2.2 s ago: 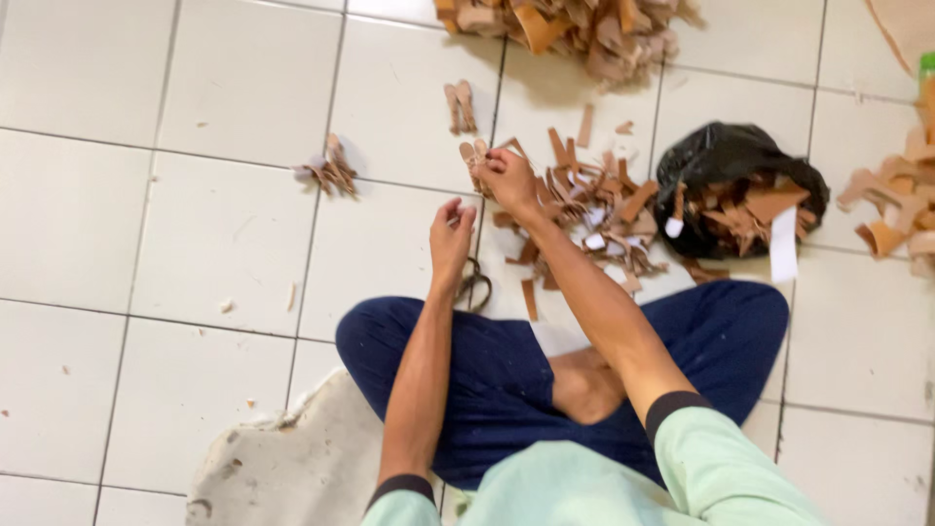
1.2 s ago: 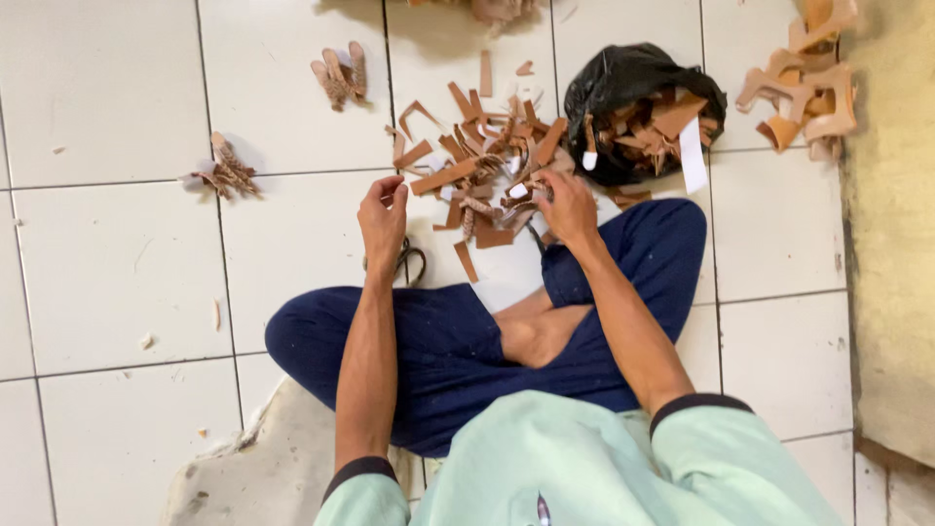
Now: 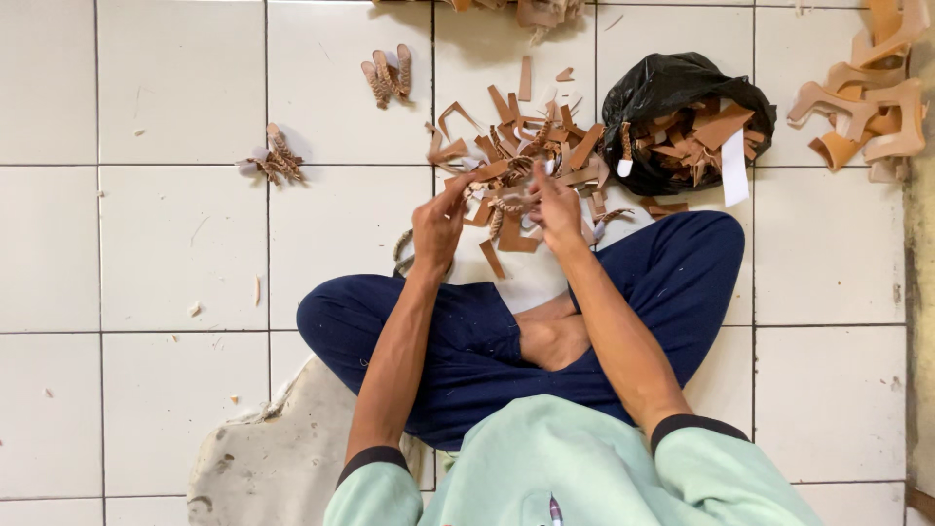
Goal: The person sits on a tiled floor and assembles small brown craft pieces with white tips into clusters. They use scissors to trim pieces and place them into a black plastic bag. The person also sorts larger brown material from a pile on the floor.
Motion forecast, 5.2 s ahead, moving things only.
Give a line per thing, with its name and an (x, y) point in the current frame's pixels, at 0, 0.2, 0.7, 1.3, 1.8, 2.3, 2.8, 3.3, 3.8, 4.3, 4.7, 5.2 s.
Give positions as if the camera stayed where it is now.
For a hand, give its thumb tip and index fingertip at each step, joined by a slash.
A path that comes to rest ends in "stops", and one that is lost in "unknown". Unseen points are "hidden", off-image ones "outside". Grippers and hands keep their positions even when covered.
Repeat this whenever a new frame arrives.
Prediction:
braided brown strap: (535, 183) (531, 172) (477, 183) (478, 180) (501, 183) (510, 202) (362, 177) (284, 144) hidden hidden hidden hidden
braided brown strap: hidden hidden (458, 182) (452, 180) (445, 175) (428, 103) stops
braided brown strap: hidden hidden hidden hidden hidden hidden hidden hidden hidden (487, 176) (480, 179) (401, 86)
left hand: (470, 197)/(474, 174) (482, 205)/(479, 178) (467, 192)/(464, 177) (467, 192)/(468, 179) (454, 181)/(450, 170) (399, 101)/(375, 82) (357, 157)/(366, 172) (301, 141)/(281, 133) (468, 153)/(472, 142) (475, 190)/(479, 182) (480, 191)/(480, 185) (396, 89)/(397, 92)
right hand: (536, 171)/(528, 185) (548, 165)/(538, 175) (491, 194)/(488, 179) (487, 197)/(485, 182) (507, 198)/(503, 187) (519, 216)/(516, 205) (433, 222)/(434, 215) (518, 208)/(517, 204) (527, 202)/(530, 191) (494, 192)/(518, 183) (490, 197)/(508, 187) (507, 231)/(511, 223)

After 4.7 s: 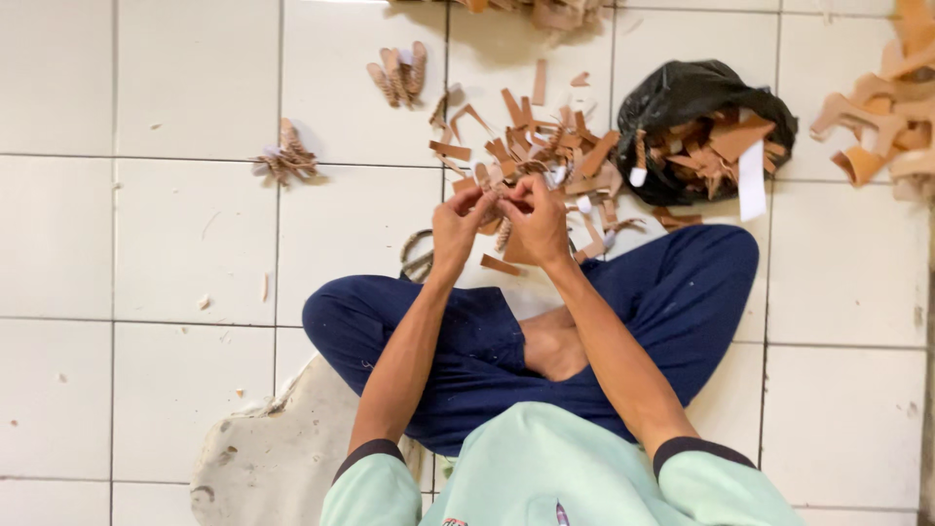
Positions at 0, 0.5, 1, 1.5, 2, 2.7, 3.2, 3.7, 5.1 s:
braided brown strap: (441, 107) (441, 107) (443, 101) (399, 72) hidden hidden hidden hidden hidden
braided brown strap: (489, 184) (415, 87) (363, 83) stops
left hand: (490, 195)/(491, 188) (410, 89)/(411, 92) (444, 105)/(436, 102) (418, 89)/(403, 89) (387, 134)/(379, 130) (384, 190)/(373, 187) (362, 182)/(354, 182) (408, 179)/(401, 175) (473, 190)/(463, 180)
right hand: (500, 201)/(519, 192) (516, 235)/(520, 228) (501, 249)/(503, 245) (501, 253)/(502, 250) (502, 248)/(504, 244) (493, 237)/(496, 234) (441, 242)/(445, 237) (556, 179)/(564, 165) (568, 164)/(563, 161)

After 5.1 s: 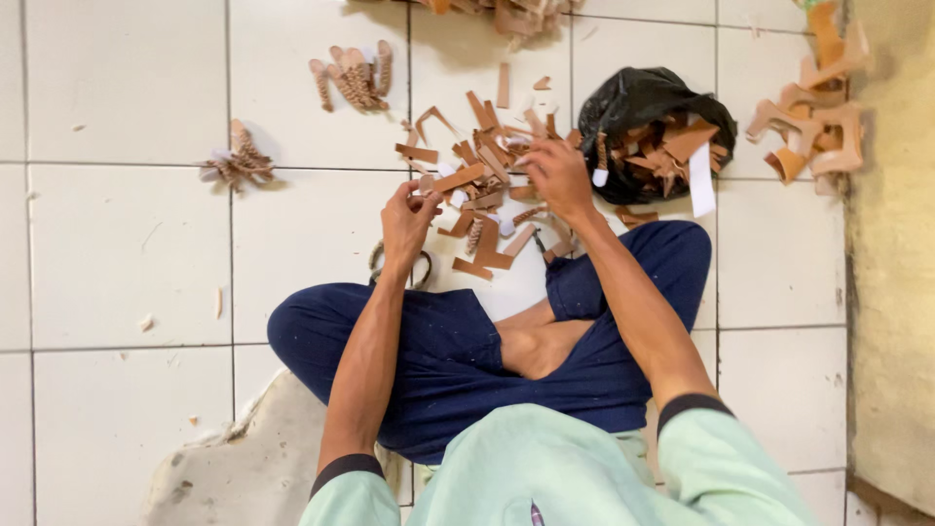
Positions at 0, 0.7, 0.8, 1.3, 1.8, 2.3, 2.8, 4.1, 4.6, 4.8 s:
small bunch of braided brown straps: (424, 190) (370, 176) (303, 158) (249, 153) (246, 145) (246, 145) (246, 145) hidden hidden hidden
pair of braided brown straps: hidden hidden hidden hidden hidden (507, 224) (538, 233) (343, 165) (351, 194) hidden
left hand: (439, 194)/(428, 184) (386, 167)/(372, 159) (315, 150)/(303, 142) (245, 167)/(225, 158) (394, 193)/(396, 188) (475, 236)/(476, 224) (497, 220)/(493, 214) (320, 158)/(327, 166) (263, 186)/(248, 174) (266, 185)/(245, 184)
right hand: (530, 166)/(526, 163) (467, 201)/(463, 196) (462, 225)/(458, 222) (459, 266)/(457, 258) (540, 214)/(546, 196) (511, 238)/(509, 220) (545, 214)/(539, 216) (344, 165)/(344, 160) (314, 158)/(321, 136) (277, 166)/(290, 139)

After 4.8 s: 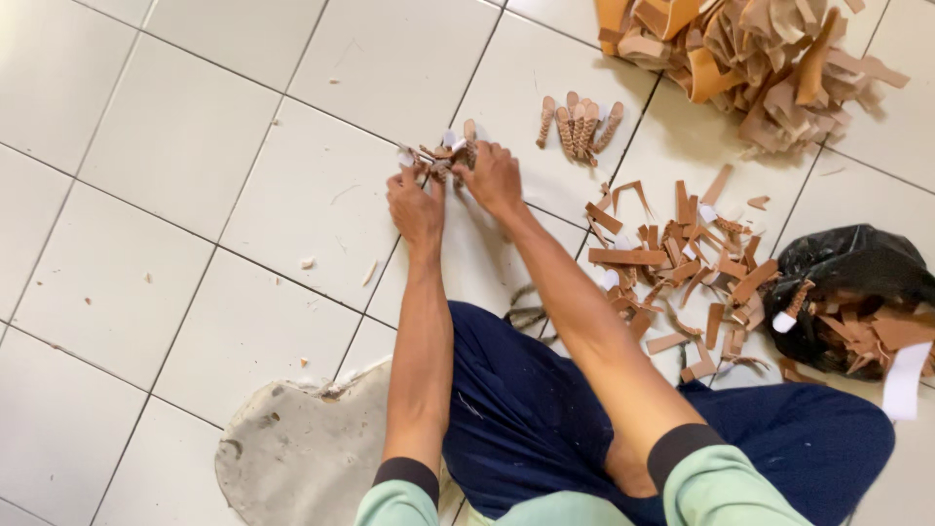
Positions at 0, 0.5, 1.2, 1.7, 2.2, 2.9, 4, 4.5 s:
bunch of braided brown straps with white tips: (438, 158) (394, 173) (395, 173) (393, 170) (441, 186) (515, 210) stops
braided brown strap: (469, 142) (464, 151) (506, 208) (516, 205) hidden hidden hidden hidden
braided brown strap: hidden (443, 179) (443, 179) (437, 193) (460, 186) (497, 202) hidden hidden
left hand: (435, 177)/(418, 169) (403, 187)/(387, 186) (411, 185)/(403, 170) (414, 175)/(396, 171) (431, 171)/(411, 167) (481, 193)/(477, 198) (414, 209)/(403, 206) (415, 187)/(410, 186)
right hand: (453, 165)/(474, 146) (456, 171)/(461, 169) (510, 224)/(517, 216) (454, 201)/(447, 176) (464, 179)/(460, 177) (490, 216)/(493, 203) (443, 215)/(449, 194) (437, 177)/(425, 151)

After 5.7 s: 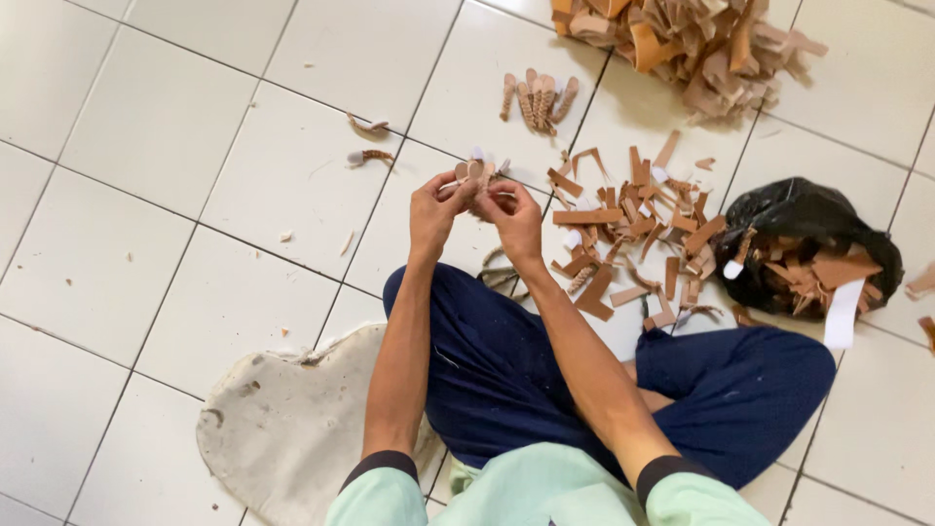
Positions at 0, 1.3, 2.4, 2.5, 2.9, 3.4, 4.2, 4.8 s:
bunch of braided brown straps with white tips: (488, 178) (488, 178) (474, 188) (468, 187) (410, 170) (392, 190) stops
left hand: (470, 189)/(467, 176) (374, 125)/(375, 116) (464, 201)/(442, 194) (457, 198)/(438, 196) (411, 178)/(378, 171) (473, 193)/(451, 169) (466, 195)/(445, 177) (474, 182)/(459, 167)
right hand: (483, 202)/(491, 198) (500, 217)/(514, 202) (472, 216)/(493, 176) (460, 210)/(475, 168) (427, 185)/(426, 153) (533, 126)/(535, 99) (485, 119)/(498, 102) (537, 128)/(549, 125)

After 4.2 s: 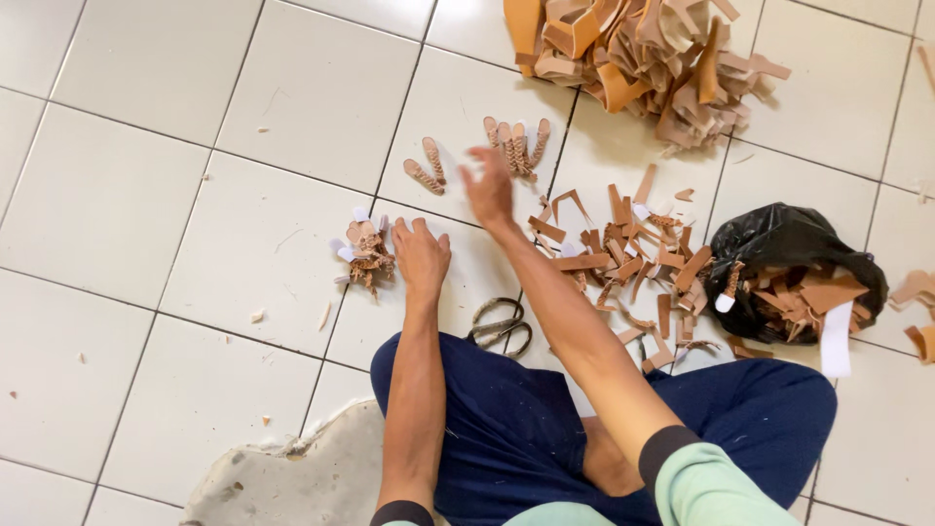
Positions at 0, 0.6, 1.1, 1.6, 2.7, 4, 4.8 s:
braided brown strap with white tip: hidden (524, 142) (524, 142) (524, 142) (531, 136) (470, 200) hidden
left hand: (445, 238)/(421, 222) (451, 226)/(434, 212) (460, 228)/(444, 215) (462, 232)/(448, 219) (466, 234)/(449, 221) (461, 206)/(458, 206) (464, 218)/(453, 208)
right hand: (457, 164)/(468, 146) (510, 165)/(521, 161) (481, 162)/(490, 158) (447, 181)/(460, 163) (533, 139)/(540, 139) (470, 210)/(471, 208) (560, 330)/(561, 322)

